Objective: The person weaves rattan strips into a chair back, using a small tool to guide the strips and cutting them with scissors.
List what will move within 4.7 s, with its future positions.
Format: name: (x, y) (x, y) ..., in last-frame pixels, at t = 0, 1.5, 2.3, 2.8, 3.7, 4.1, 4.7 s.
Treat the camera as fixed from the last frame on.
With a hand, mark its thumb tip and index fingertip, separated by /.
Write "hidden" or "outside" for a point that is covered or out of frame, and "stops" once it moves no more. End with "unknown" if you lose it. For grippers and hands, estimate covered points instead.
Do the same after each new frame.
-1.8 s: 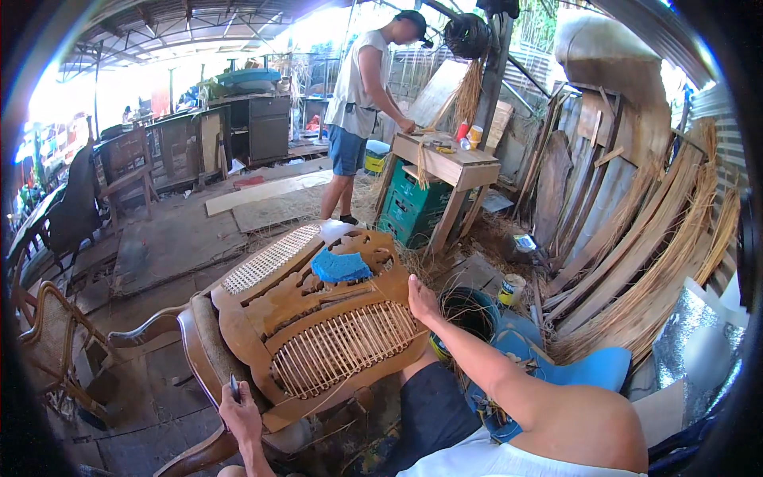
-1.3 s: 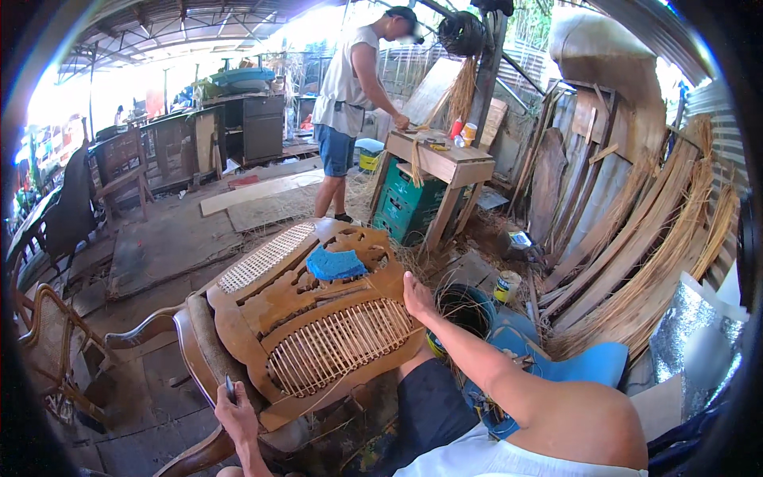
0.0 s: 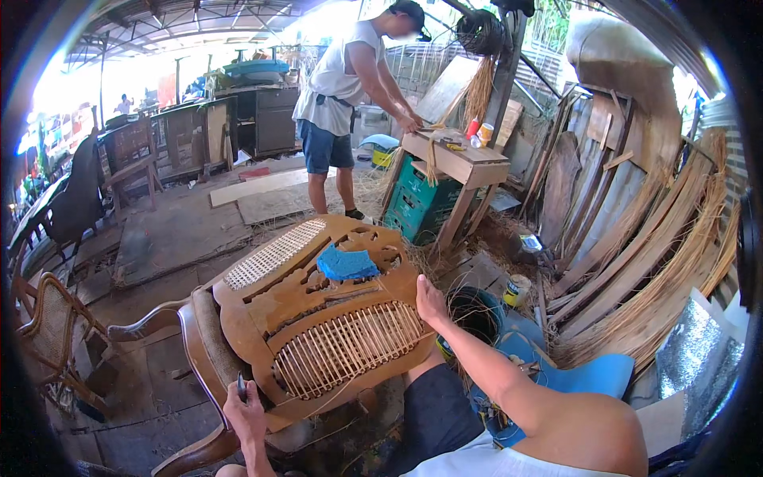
small metal knife: (242, 388) (256, 390) (256, 387) (251, 386) (203, 390) stops
left hand: (248, 383)/(244, 386) (263, 387)/(258, 392) (263, 383)/(258, 389) (259, 383)/(255, 388) (207, 383)/(205, 389) (208, 380)/(215, 395) (213, 385)/(219, 400)

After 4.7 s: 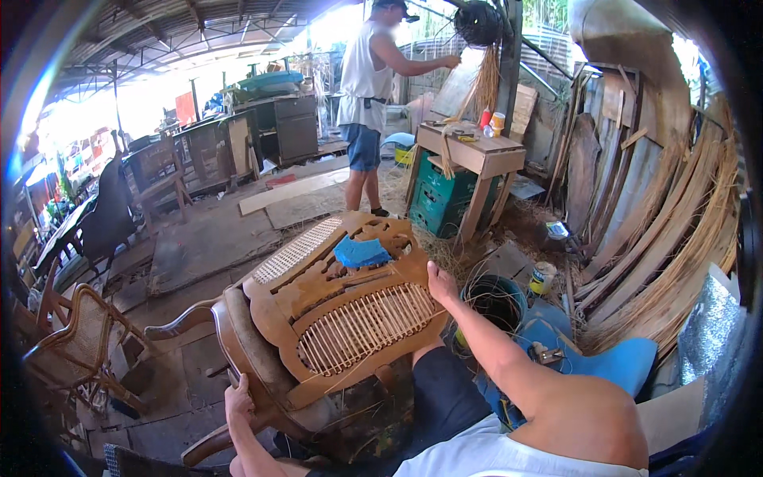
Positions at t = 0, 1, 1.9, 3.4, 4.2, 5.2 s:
small metal knife: (232, 380) (235, 375) (266, 373) (271, 371) (278, 351) (366, 378)
left hand: (243, 373)/(248, 386) (239, 374)/(230, 376) (266, 370)/(268, 383) (270, 373)/(270, 378) (281, 358)/(279, 355) (369, 371)/(366, 387)
right hand: (430, 261)/(431, 270) (428, 259)/(435, 261) (443, 266)/(439, 285) (412, 261)/(435, 251) (421, 267)/(431, 248) (394, 341)/(390, 322)

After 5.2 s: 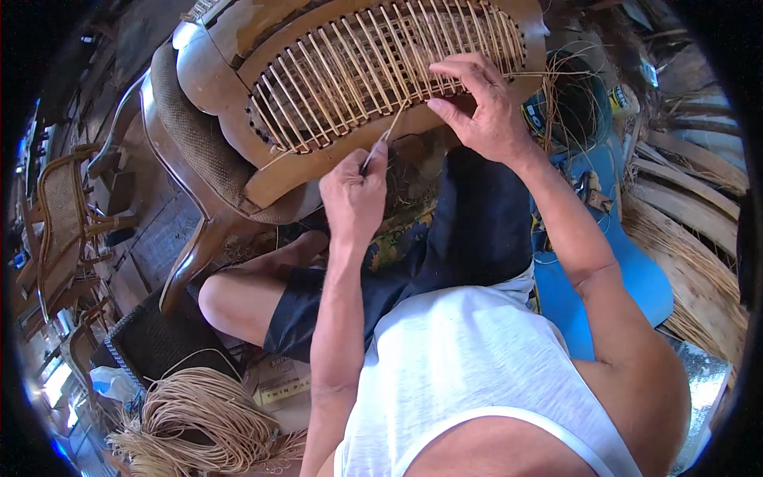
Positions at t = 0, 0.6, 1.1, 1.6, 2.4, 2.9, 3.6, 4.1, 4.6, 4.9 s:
small metal knife: (374, 153) (281, 230) (364, 85) (364, 88) (369, 90) (372, 92) (356, 103) (355, 104) (353, 110) (370, 90)
thin rattan strip: (399, 113) (385, 174) (416, 68) (415, 70) (404, 77) (391, 83) (398, 87) stops
left hand: (380, 144)/(372, 166) (307, 219)/(304, 220) (364, 89)/(350, 98) (366, 89)/(347, 90) (376, 92)/(359, 92) (368, 93)/(353, 96) (356, 112)/(351, 99) (360, 110)/(348, 100) (365, 111)/(349, 111) (379, 96)/(361, 108)
right hand: (434, 103)/(437, 68) (383, 163)/(380, 154) (430, 70)/(432, 66) (431, 73)/(434, 68) (426, 76)/(428, 73) (404, 83)/(411, 80) (412, 82)/(418, 81) stops

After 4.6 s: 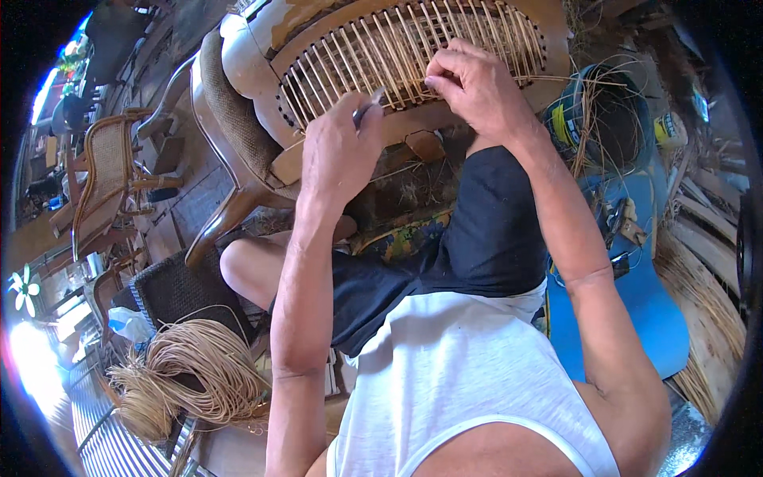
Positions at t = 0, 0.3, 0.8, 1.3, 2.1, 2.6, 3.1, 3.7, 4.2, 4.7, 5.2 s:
small metal knife: (370, 104) (389, 86) (375, 84) (368, 80) (383, 92) (348, 50) (314, 14) (311, 15) (327, 11) (325, 10) hidden
left hand: (379, 105)/(368, 105) (396, 93)/(381, 103) (391, 91)/(379, 105) (389, 90)/(382, 108) (380, 96)/(385, 83) (370, 73)/(396, 72) (359, 66)/(386, 70) (373, 66)/(388, 67) (379, 72)/(375, 73) (380, 73)/(376, 74) (376, 75)/(384, 72)

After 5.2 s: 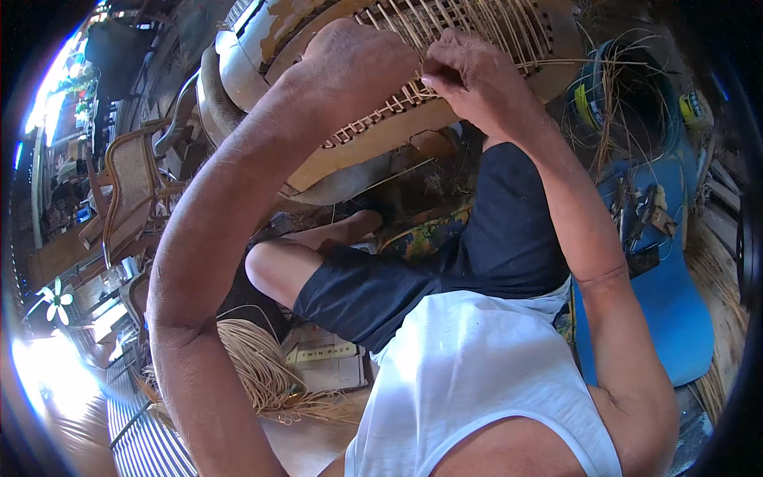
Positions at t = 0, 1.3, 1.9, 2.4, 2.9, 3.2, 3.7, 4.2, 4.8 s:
small metal knife: hidden hidden hidden hidden hidden (282, 117) (264, 92) hidden hidden
left hand: (372, 75)/(381, 71) (369, 96)/(382, 90) (367, 98)/(380, 89) (370, 95)/(375, 92) (362, 94)/(381, 89) (363, 112)/(381, 99) (368, 91)/(372, 76) (371, 88)/(372, 79) (360, 82)/(369, 80)

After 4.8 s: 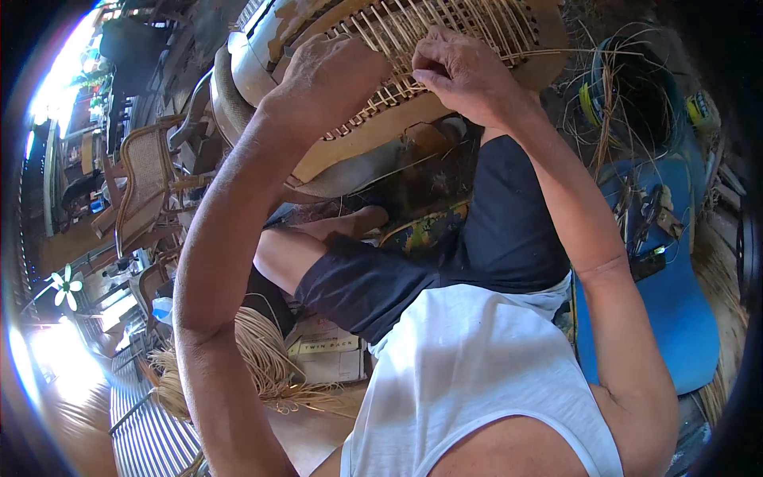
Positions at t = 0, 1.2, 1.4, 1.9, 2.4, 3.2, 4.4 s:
small metal knife: hidden hidden hidden (381, 175) (360, 96) (362, 85) (356, 77)
left hand: (362, 79)/(371, 78) (366, 83)/(371, 75) (359, 76)/(366, 62) (365, 134)/(378, 131) (382, 86)/(383, 96) (386, 85)/(384, 92) (386, 83)/(372, 85)
right hand: (420, 70)/(424, 65) (421, 71)/(423, 66) (420, 70)/(424, 65) (425, 79)/(429, 74) (427, 76)/(430, 72) (430, 83)/(439, 79) (428, 83)/(435, 79)

